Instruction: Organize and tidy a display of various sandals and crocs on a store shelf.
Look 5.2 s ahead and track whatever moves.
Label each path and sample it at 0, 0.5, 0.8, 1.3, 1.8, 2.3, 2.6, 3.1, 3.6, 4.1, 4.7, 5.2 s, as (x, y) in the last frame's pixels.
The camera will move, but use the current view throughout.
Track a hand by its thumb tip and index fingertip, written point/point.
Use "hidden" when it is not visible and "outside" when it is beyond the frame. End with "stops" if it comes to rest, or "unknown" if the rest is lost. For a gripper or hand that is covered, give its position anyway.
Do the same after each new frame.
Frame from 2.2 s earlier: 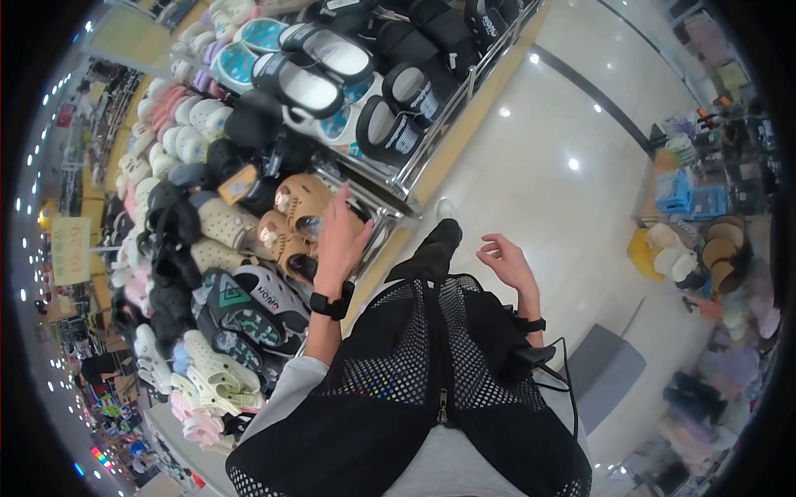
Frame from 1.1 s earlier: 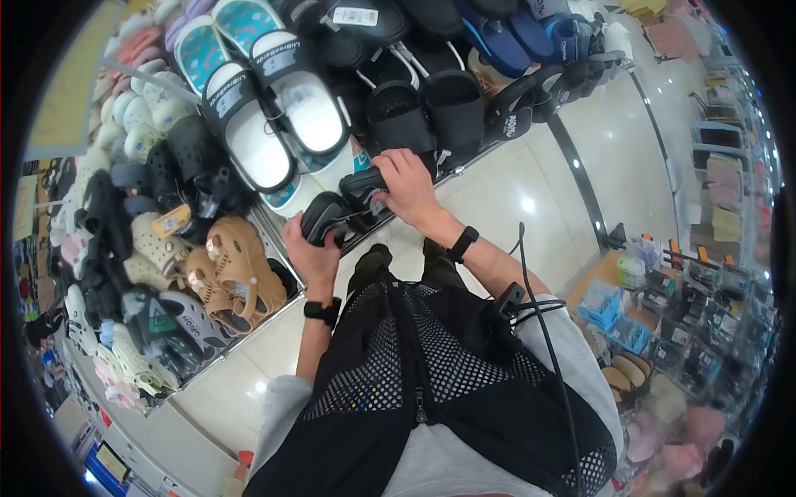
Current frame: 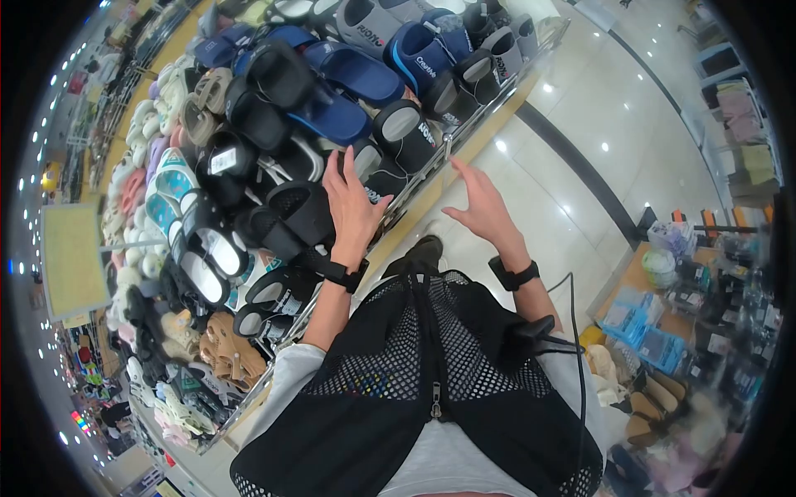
left hand: (390, 194)/(351, 146) (381, 182)/(357, 141) (371, 173)/(357, 141) (392, 169)/(347, 127) (461, 98)/(435, 62) (470, 93)/(441, 59) (528, 42)/(511, 13) (543, 4)/outside (533, 11)/outside (533, 7)/outside outside outside
right hand: (448, 205)/(454, 159) (410, 137)/(371, 103) (402, 128)/(373, 106) (427, 116)/(389, 85) (487, 64)/(467, 47) (500, 61)/(485, 36) (545, 24)/(540, 3) (560, 4)/outside (544, 6)/outside (548, 2)/outside (542, 1)/(528, 1) outside

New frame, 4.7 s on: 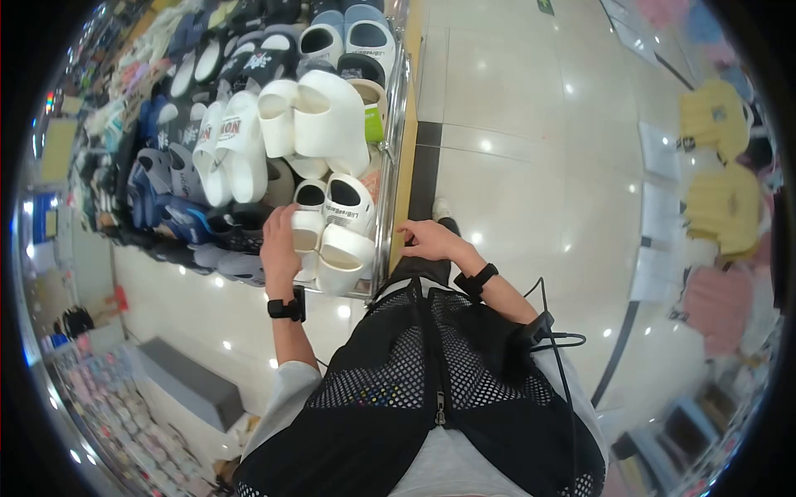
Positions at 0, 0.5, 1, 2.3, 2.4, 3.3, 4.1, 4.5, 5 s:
left hand: (299, 250)/(300, 204) (283, 239)/(285, 201) (314, 127)/(268, 111) outside (351, 1)/(310, 1) outside outside outside outside
right hand: (402, 250)/(402, 227) (429, 145)/(426, 134) (421, 98)/(417, 93) (458, 1)/(455, 2) outside outside outside stops

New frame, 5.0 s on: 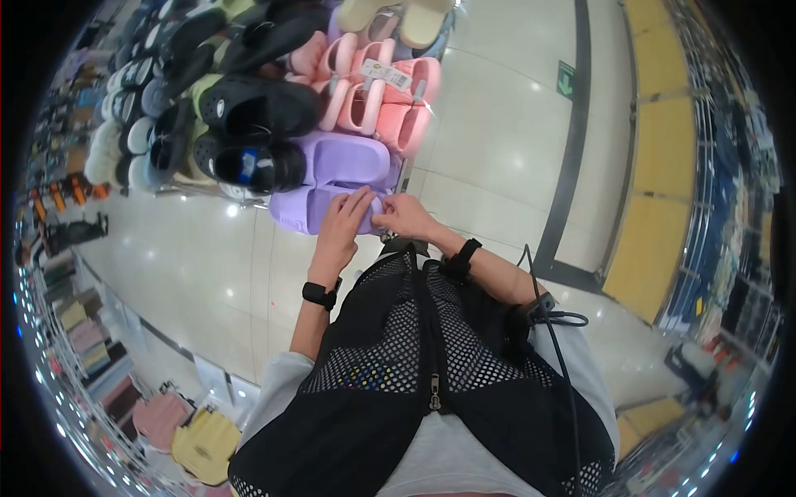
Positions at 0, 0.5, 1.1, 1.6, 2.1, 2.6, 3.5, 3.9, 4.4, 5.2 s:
beige slide sandal: (425, 20) (425, 20) (425, 20) (425, 20) (425, 20) (426, 4) (421, 6) outside outside outside
left hand: (348, 230)/(371, 192) (383, 217)/(368, 188) (437, 128)/(413, 109) (416, 135)/(404, 127) (421, 131)/(406, 124) (436, 7)/outside (425, 5)/(392, 10) (427, 8)/(392, 12) (436, 2)/(395, 2) outside
right hand: (374, 218)/(386, 216) (461, 161)/(463, 163) (482, 95)/(470, 73) (436, 77)/(423, 72) (441, 71)/(419, 65) outside outside outside outside outside

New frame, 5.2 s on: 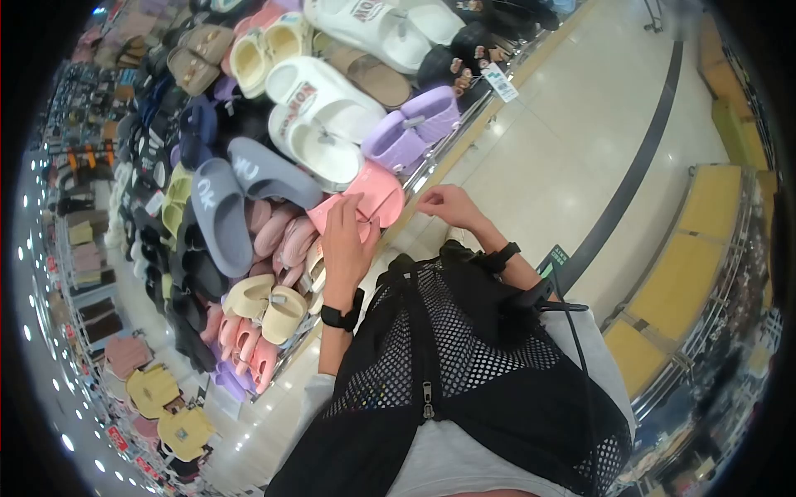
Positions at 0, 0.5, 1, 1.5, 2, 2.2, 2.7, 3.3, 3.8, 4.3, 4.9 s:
pair of small purple slides: (412, 128) (431, 112) (410, 127) (401, 143) (401, 143) (401, 143) (401, 143) (401, 143) (401, 143) (401, 143) hidden
pair of small black slides with bear charms: (460, 60) (460, 60) (460, 60) (474, 50) (462, 64) (470, 60) (447, 74) stops
left hand: (377, 217)/(359, 190) (430, 125)/(421, 81) (424, 114)/(418, 89) (469, 42)/(454, 17) (476, 46)/(457, 27) (481, 44)/(463, 23) (547, 1)/outside outside outside outside outside
right hand: (417, 208)/(422, 203) (456, 114)/(458, 77) (443, 105)/(437, 85) (487, 36)/(468, 15) (484, 34)/(473, 18) (520, 27)/(509, 15) (588, 16)/(584, 15) outside outside/(568, 2) outside/(567, 3) outside

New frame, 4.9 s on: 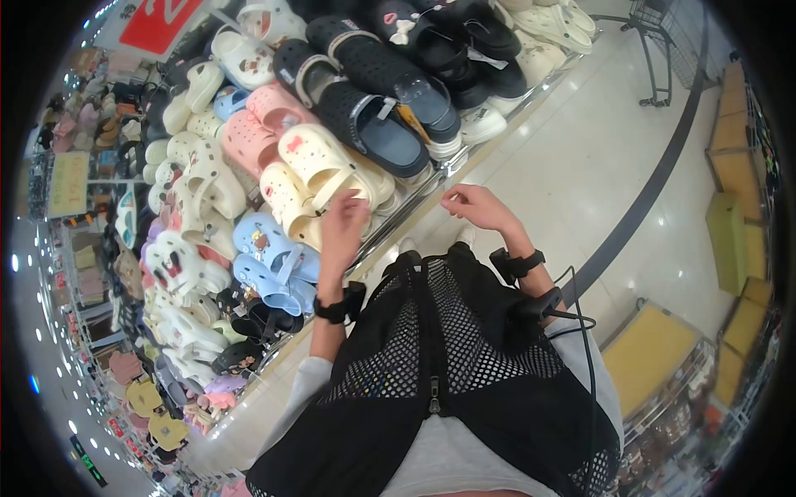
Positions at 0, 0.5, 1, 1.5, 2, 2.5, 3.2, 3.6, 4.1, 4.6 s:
black clog with pink bow: (473, 27) (473, 27) (473, 27) (466, 32) (463, 28) (444, 35) stops
left hand: (364, 202)/(356, 188) (401, 152)/(415, 155) (400, 159)/(400, 164) (399, 162)/(396, 170) (418, 149)/(414, 174) (570, 71)/(557, 75) (603, 39)/(599, 28) (595, 28)/(588, 18) (587, 22)/(582, 19) outside
right hand: (443, 204)/(444, 201) (501, 181)/(501, 178) (524, 49)/(522, 60) (499, 48)/(508, 69) (525, 44)/(533, 66) (626, 58)/(623, 68) (595, 12)/(597, 21) (580, 24)/(579, 29) (581, 24)/(581, 29) outside/(583, 3)

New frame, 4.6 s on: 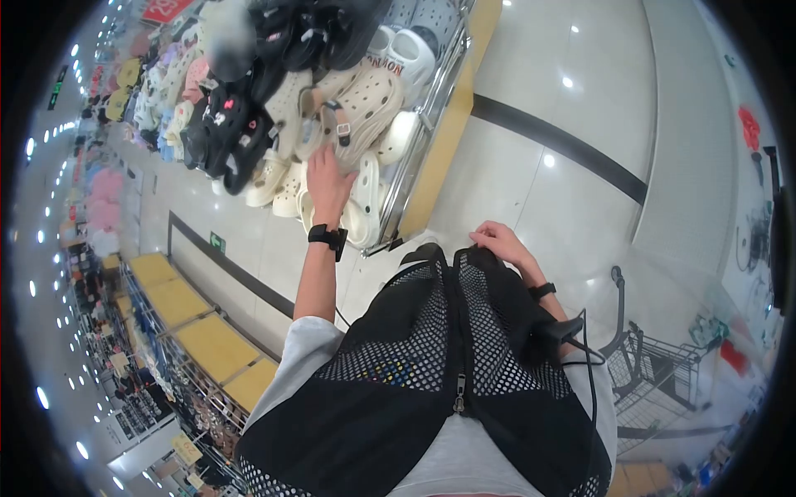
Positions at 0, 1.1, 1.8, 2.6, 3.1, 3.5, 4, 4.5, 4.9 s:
left hand: (354, 164)/(335, 138) (352, 164)/(331, 138) (333, 148)/(309, 129) (437, 1)/outside outside outside outside outside outside
right hand: (468, 229)/(472, 231) (490, 99)/(495, 101) (419, 42)/(437, 45) (497, 2)/(505, 6) outside outside outside outside outside

